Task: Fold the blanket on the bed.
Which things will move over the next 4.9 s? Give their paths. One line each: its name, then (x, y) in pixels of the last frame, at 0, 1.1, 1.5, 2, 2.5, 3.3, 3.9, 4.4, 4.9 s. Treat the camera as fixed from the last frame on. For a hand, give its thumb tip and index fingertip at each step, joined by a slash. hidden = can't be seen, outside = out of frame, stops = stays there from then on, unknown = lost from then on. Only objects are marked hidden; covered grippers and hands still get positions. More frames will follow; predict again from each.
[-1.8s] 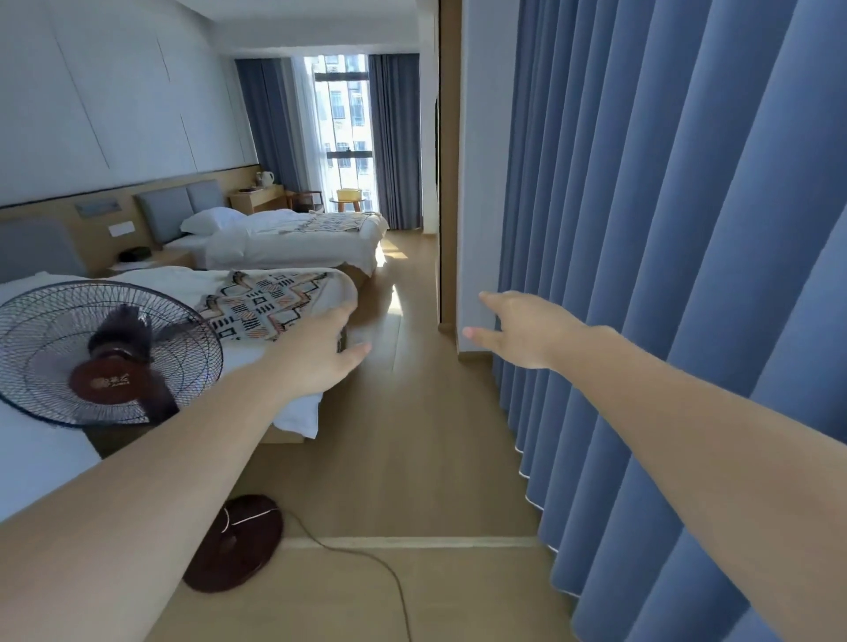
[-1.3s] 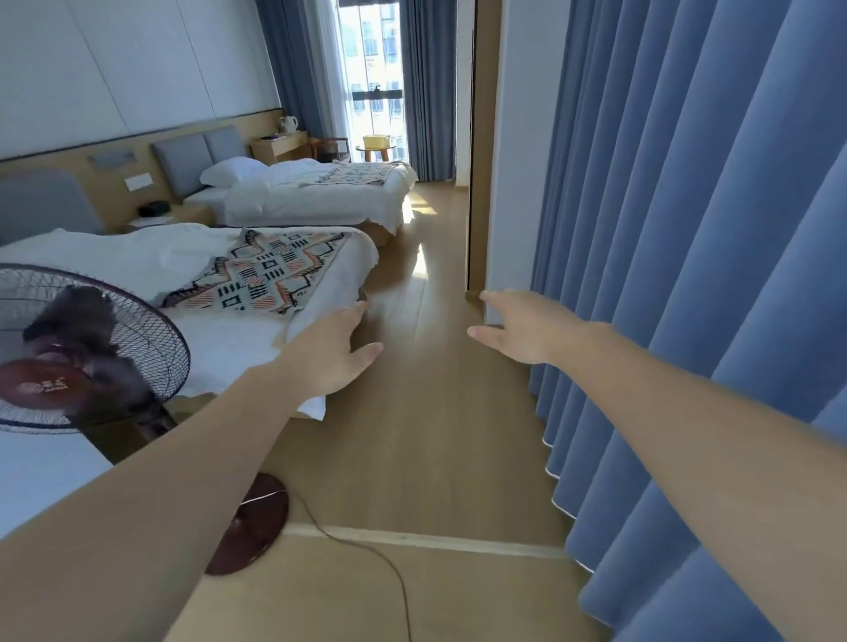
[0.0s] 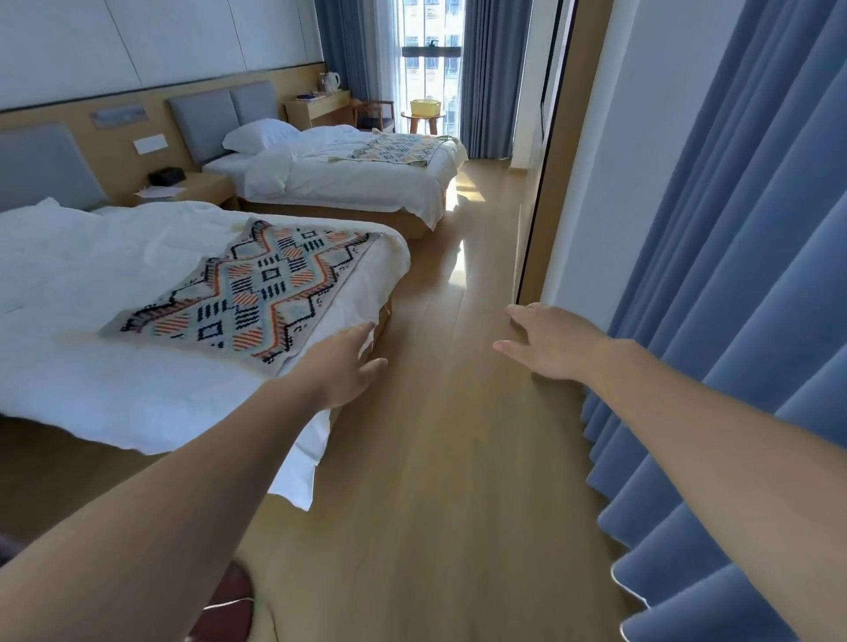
left hand: (387, 357)/(370, 313) (425, 233)/(407, 216) (404, 210)/(388, 197) (383, 194)/(369, 186) (379, 182)/(363, 177) (325, 181)/(310, 182) (287, 216)/(274, 219) (271, 244)/(257, 247) (271, 250)/(256, 250)
right hand: (495, 339)/(508, 316) (481, 211)/(485, 210) (453, 192)/(458, 190) (420, 170)/(421, 167) (406, 159)/(402, 157) (348, 167)/(344, 167) (306, 210)/(300, 212) (281, 238)/(270, 236) (260, 229)/(246, 226)

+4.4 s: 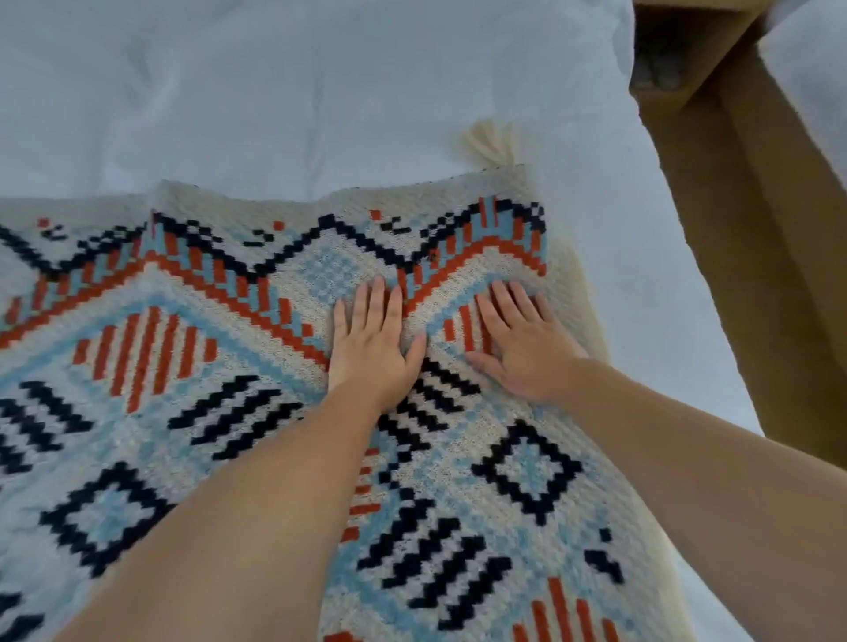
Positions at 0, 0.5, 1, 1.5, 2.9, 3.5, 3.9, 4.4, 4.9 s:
patterned knit blanket with tassels: (251, 437) (270, 402) (253, 414) (297, 465) (175, 599) (209, 563) (158, 572) stops
left hand: (422, 331)/(392, 284) (420, 329)/(391, 282) (424, 321)/(393, 274) (401, 337)/(434, 267) outside outside unknown
right hand: (465, 354)/(480, 290) (524, 217)/(509, 169) (574, 236)/(563, 243) (675, 356)/(631, 353) outside outside outside unknown

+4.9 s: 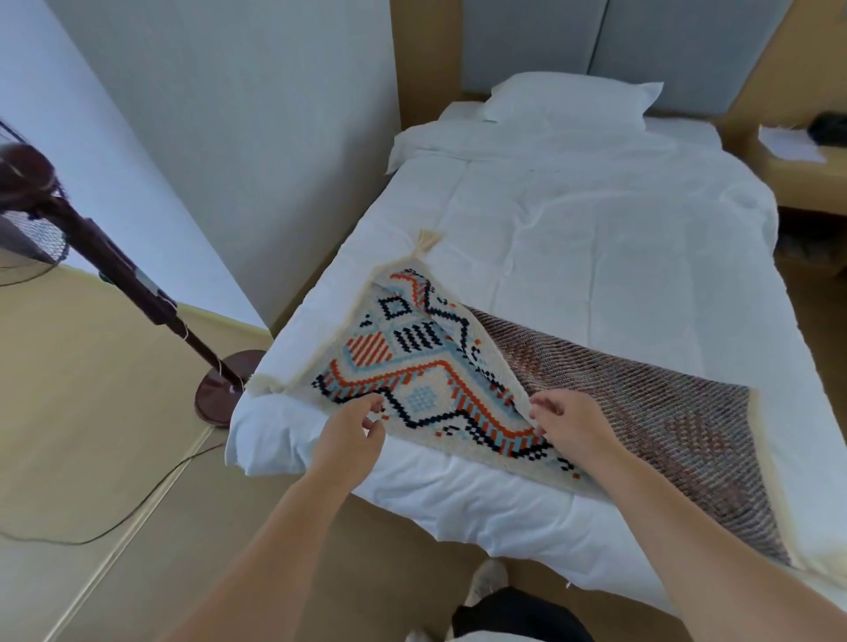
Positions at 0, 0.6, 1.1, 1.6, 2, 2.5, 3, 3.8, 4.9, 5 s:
patterned knit blanket with tassels: (503, 390) (503, 390) (503, 390) (462, 402) (487, 379) (485, 377) (472, 386) (484, 398) (501, 413) (514, 429)
left hand: (376, 416)/(383, 392) (363, 345)/(371, 332) (367, 288)/(378, 283) (384, 287)/(394, 284) (410, 281)/(430, 285) (372, 287)/(374, 292) (322, 348)/(323, 351) (314, 403)/(320, 402) (471, 453)/(492, 435) (487, 437)/(495, 417)
right hand: (534, 407)/(523, 404) (491, 334)/(485, 337) (442, 290)/(448, 295) (437, 295)/(444, 300) (426, 299)/(425, 303) (424, 307)/(425, 314) (405, 366)/(398, 363) (393, 432)/(392, 435) (585, 497)/(577, 493) (566, 475)/(573, 482)

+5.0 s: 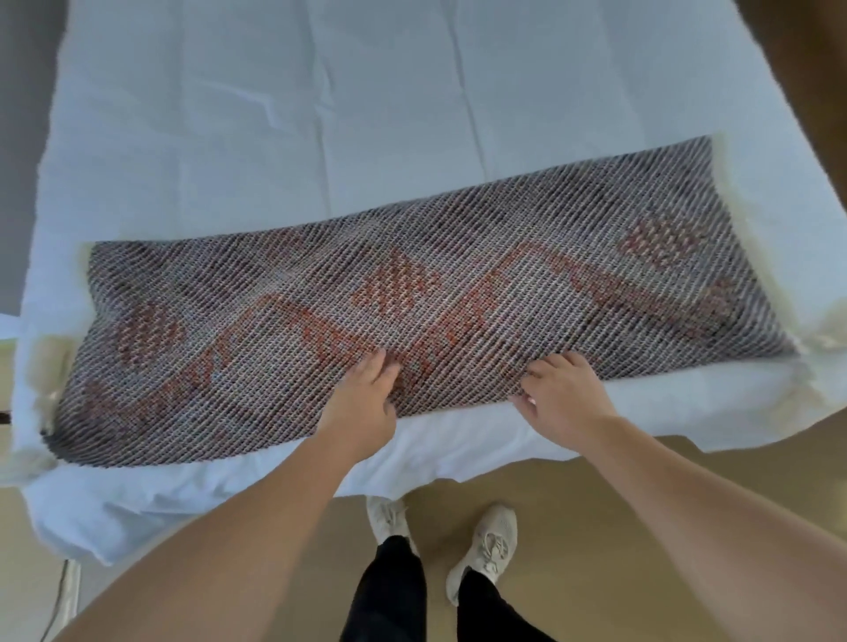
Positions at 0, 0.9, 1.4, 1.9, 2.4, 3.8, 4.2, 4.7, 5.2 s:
patterned knit blanket with tassels: (404, 311) (404, 311) (404, 311) (461, 313) (445, 300) (306, 348) (267, 312) (214, 337) (226, 366)
left hand: (387, 387)/(390, 349) (446, 229)/(413, 202) (679, 250)/(633, 224) (784, 299)/(754, 241) (772, 302)/(746, 295) (151, 548)/(182, 468) outside/(15, 432) outside (13, 440)/(46, 402)
right hand: (513, 389)/(524, 385) (487, 226)/(501, 189) (669, 181)/(671, 144) (709, 144)/(701, 146) (768, 74)/(756, 85) outside outside (4, 62)/(24, 88) (52, 198)/(72, 210)

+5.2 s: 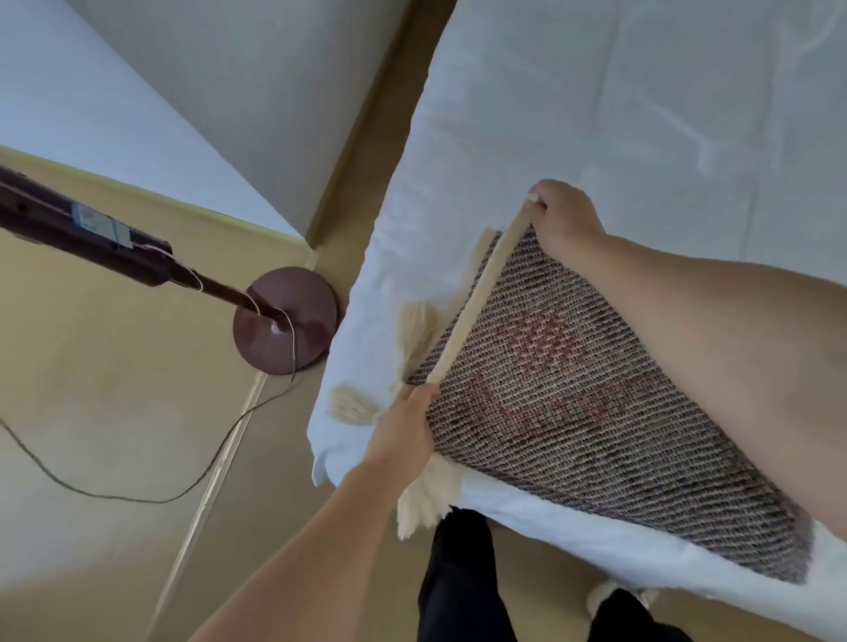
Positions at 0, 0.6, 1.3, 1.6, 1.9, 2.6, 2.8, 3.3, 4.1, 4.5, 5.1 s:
patterned knit blanket with tassels: (576, 410) (573, 384) (573, 384) (573, 384) (573, 384) (600, 380) (615, 386) (673, 420) (524, 386) (507, 371) (522, 362)
left hand: (416, 413)/(439, 384) (437, 399)/(438, 357) (673, 424)/(647, 370) (773, 478)/(762, 423) (808, 525)/(796, 472) (826, 554)/(823, 498) (829, 544)/(828, 492) (771, 553)/(782, 533) (450, 436)/(464, 404) (425, 415)/(437, 390) (481, 353)/(467, 308)
right hand: (534, 195)/(531, 207) (483, 261)/(501, 224) (739, 334)/(777, 303) (763, 341)/(794, 303) (763, 364)/(782, 317) (812, 355)/(825, 334) (825, 337)/(830, 309) outside (539, 238)/(559, 217) (497, 245)/(513, 229) (507, 278)/(531, 245)

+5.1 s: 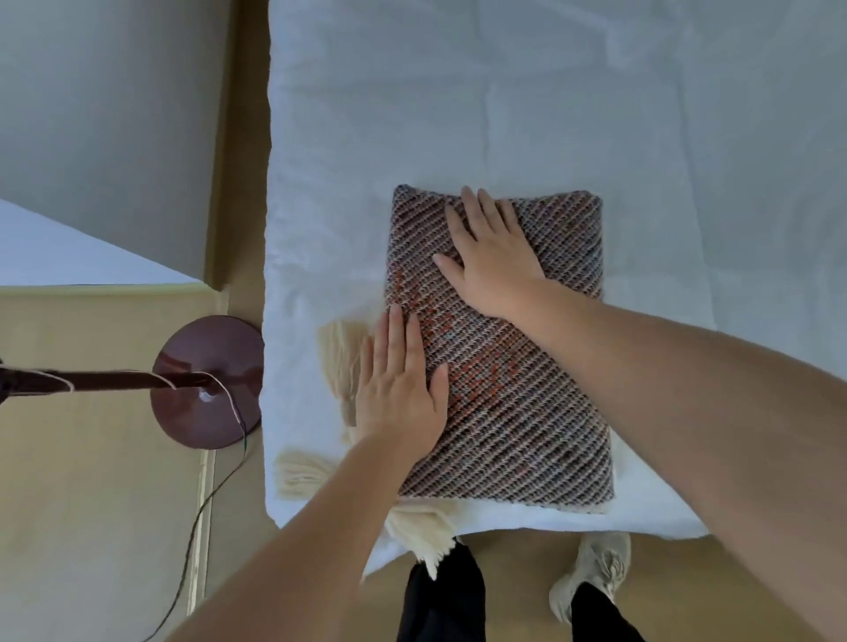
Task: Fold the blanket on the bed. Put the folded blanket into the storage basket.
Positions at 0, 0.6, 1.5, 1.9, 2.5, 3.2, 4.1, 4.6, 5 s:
patterned knit blanket with tassels: (500, 351) (500, 351) (513, 380) hidden hidden hidden hidden hidden hidden
left hand: (441, 355)/(404, 305) (445, 335)/(412, 285) (452, 311)/(421, 304) outside unknown
right hand: (440, 251)/(456, 202) (522, 365)/(568, 323) (591, 352)/(611, 320) outside unknown

